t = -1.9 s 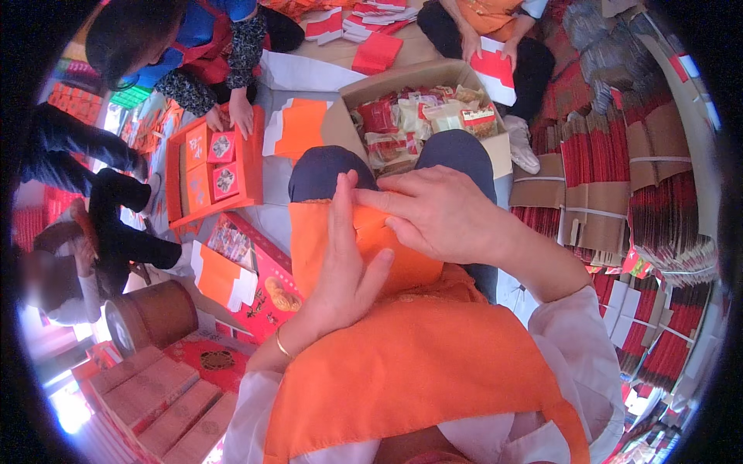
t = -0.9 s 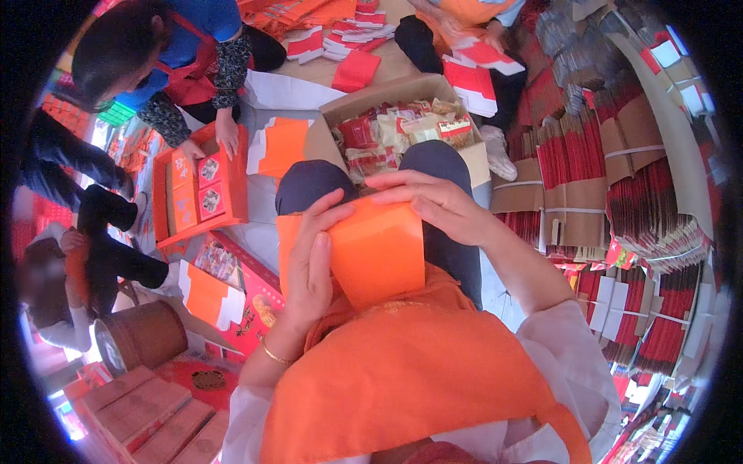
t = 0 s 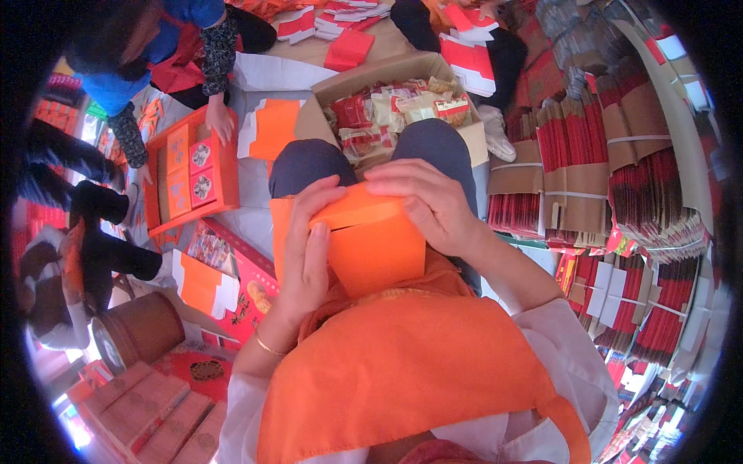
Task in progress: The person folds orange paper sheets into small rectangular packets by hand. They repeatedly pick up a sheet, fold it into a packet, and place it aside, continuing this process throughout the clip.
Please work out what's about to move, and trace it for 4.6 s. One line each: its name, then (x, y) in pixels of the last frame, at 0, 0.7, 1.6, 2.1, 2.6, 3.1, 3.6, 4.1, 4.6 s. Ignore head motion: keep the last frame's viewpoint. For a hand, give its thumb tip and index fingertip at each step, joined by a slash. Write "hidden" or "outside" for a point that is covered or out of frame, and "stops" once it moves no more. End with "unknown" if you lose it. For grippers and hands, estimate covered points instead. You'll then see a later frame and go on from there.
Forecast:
orange paper box: (371, 240) (372, 240) (247, 310) stops
orange paper box: (203, 284) (203, 284) (197, 286) (194, 282) (165, 230) (202, 195) (232, 197) (292, 212) (355, 161)
left hand: (323, 224)/(337, 193) (393, 258)/(342, 203) (227, 289)/(215, 305) (221, 275)/(211, 287) (188, 273)/(187, 253) (264, 207)/(276, 171) (206, 282)/(235, 220) (263, 240)/(270, 195) (335, 180)/(338, 129)
right hand: (401, 201)/(377, 189) (431, 214)/(410, 204) (377, 144)/(367, 114) (371, 132)/(354, 113) (225, 173)/(206, 140) (231, 189)/(158, 128) (294, 207)/(278, 181) (297, 213)/(290, 183) (361, 142)/(381, 129)

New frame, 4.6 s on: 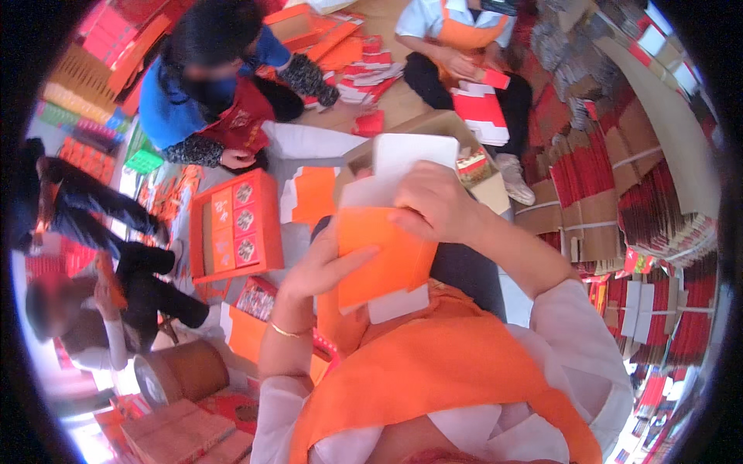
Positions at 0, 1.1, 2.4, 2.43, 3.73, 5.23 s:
orange paper box: (387, 244) (419, 231) (408, 264) (409, 265) (440, 269) (438, 268)
left hand: (373, 253)/(370, 209) (423, 213)/(351, 171) (367, 223)/(367, 216) (370, 226)/(369, 217) (395, 256)/(401, 236) (393, 248)/(406, 233)
right hand: (390, 223)/(404, 211) (463, 178)/(451, 140) (411, 199)/(407, 192) (413, 203)/(408, 194) (456, 265)/(417, 233) (451, 239)/(426, 228)

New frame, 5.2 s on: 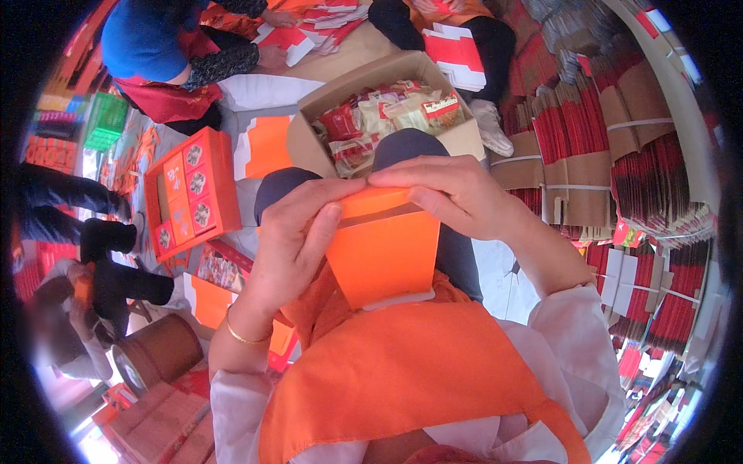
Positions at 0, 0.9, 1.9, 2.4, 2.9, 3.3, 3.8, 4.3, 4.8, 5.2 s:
orange paper box: (383, 246) (382, 248) (382, 250) (391, 250) (392, 257) (394, 259) (399, 253) (397, 261) (399, 249) (391, 249)
left hand: (336, 207)/(354, 187) (336, 228)/(355, 200) (332, 223)/(343, 191) (380, 251)/(327, 176) (389, 265)/(329, 184) (376, 258)/(338, 180) (377, 239)/(342, 172) (373, 232)/(358, 183) (358, 223)/(361, 197) (354, 216)/(353, 196)
right hand: (412, 196)/(380, 181) (413, 202)/(380, 188) (414, 209)/(375, 190) (419, 224)/(384, 201) (406, 222)/(355, 205) (413, 232)/(361, 220) (410, 225)/(361, 207) (399, 228)/(365, 200) (439, 199)/(398, 189) (424, 208)/(397, 185)

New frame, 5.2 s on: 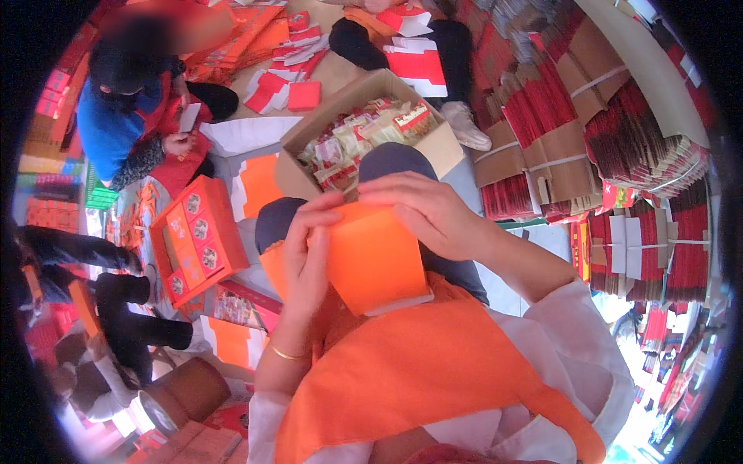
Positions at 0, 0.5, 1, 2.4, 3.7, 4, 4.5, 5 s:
orange paper box: (375, 255) (366, 264) (363, 261) (324, 240) (341, 246) (339, 264) (341, 261) (347, 257)
left hand: (337, 231)/(334, 214) (349, 228)/(396, 198) (342, 238)/(380, 202) (314, 263)/(301, 251) (334, 259)/(297, 235) (342, 274)/(293, 241) (313, 272)/(299, 254) (297, 252)/(304, 229)
right hand: (396, 212)/(370, 196) (375, 245)/(380, 174) (372, 240)/(370, 177) (335, 215)/(333, 188) (313, 212)/(270, 176) (334, 241)/(319, 228) (361, 214)/(349, 216) (353, 207)/(340, 194)

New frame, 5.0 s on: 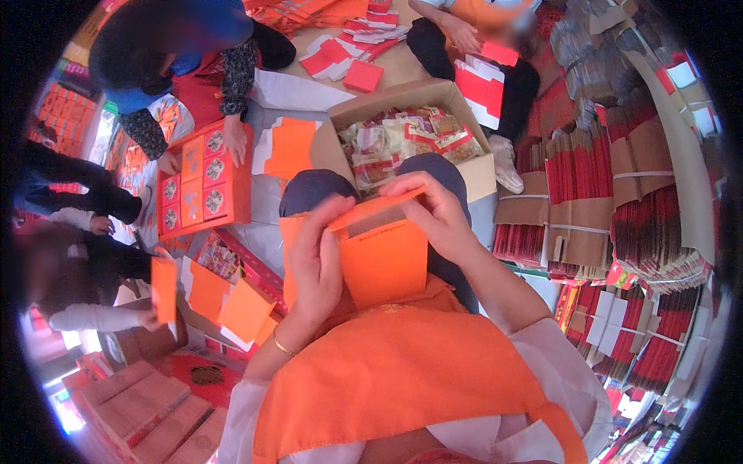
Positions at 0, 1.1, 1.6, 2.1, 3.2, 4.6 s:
orange paper box: (266, 331) (266, 331) (266, 331) (266, 331) (266, 331) (280, 310)
orange paper box: (381, 252) (394, 246) (400, 245) (397, 244) (219, 285) (208, 258)
left hand: (333, 231)/(348, 210) (355, 223)/(362, 204) (363, 239)/(374, 212) (365, 254)/(369, 224) (251, 302)/(240, 297) (286, 315)/(273, 327)
right hand: (402, 205)/(393, 189) (408, 212)/(388, 197) (427, 218)/(400, 210) (424, 234)/(399, 221) (268, 255)/(247, 211) (260, 242)/(254, 216)

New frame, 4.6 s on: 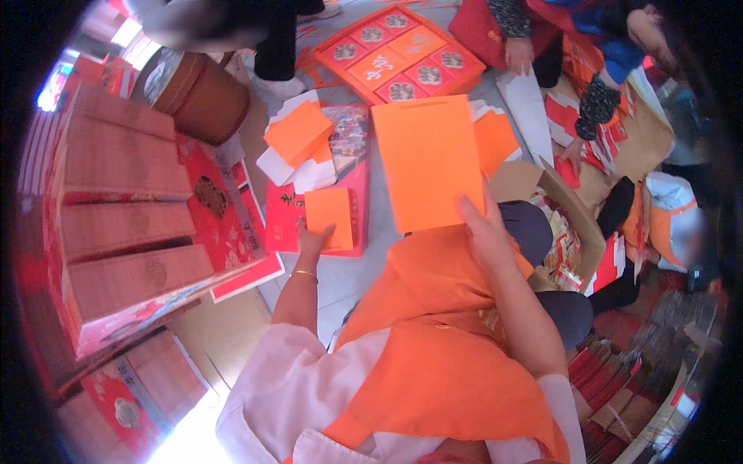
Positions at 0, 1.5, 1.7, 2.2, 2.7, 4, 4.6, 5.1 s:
orange paper box: (330, 218) (410, 155) (410, 155) hidden hidden hidden hidden hidden
orange paper box: (297, 135) (297, 135) (296, 134) (369, 126) (623, 268) (550, 254) (524, 320) (536, 333)
wrapped mooncake: hidden hidden hidden hidden hidden (538, 263) (563, 292) (537, 314)
left hand: (329, 226)/(303, 220) (385, 162)/(376, 152) (310, 156)/(293, 115) (310, 106)/(359, 103) (511, 263)/(509, 191) (527, 249)/(526, 205) (504, 308)/(518, 251) (522, 310)/(547, 239)
right hand: (456, 199)/(462, 169) (432, 192)/(435, 188) (439, 193)/(439, 189) (500, 190)/(520, 140) (623, 273)/(624, 262) (535, 268)/(544, 262) (561, 318)/(574, 301) (559, 306)/(561, 282)

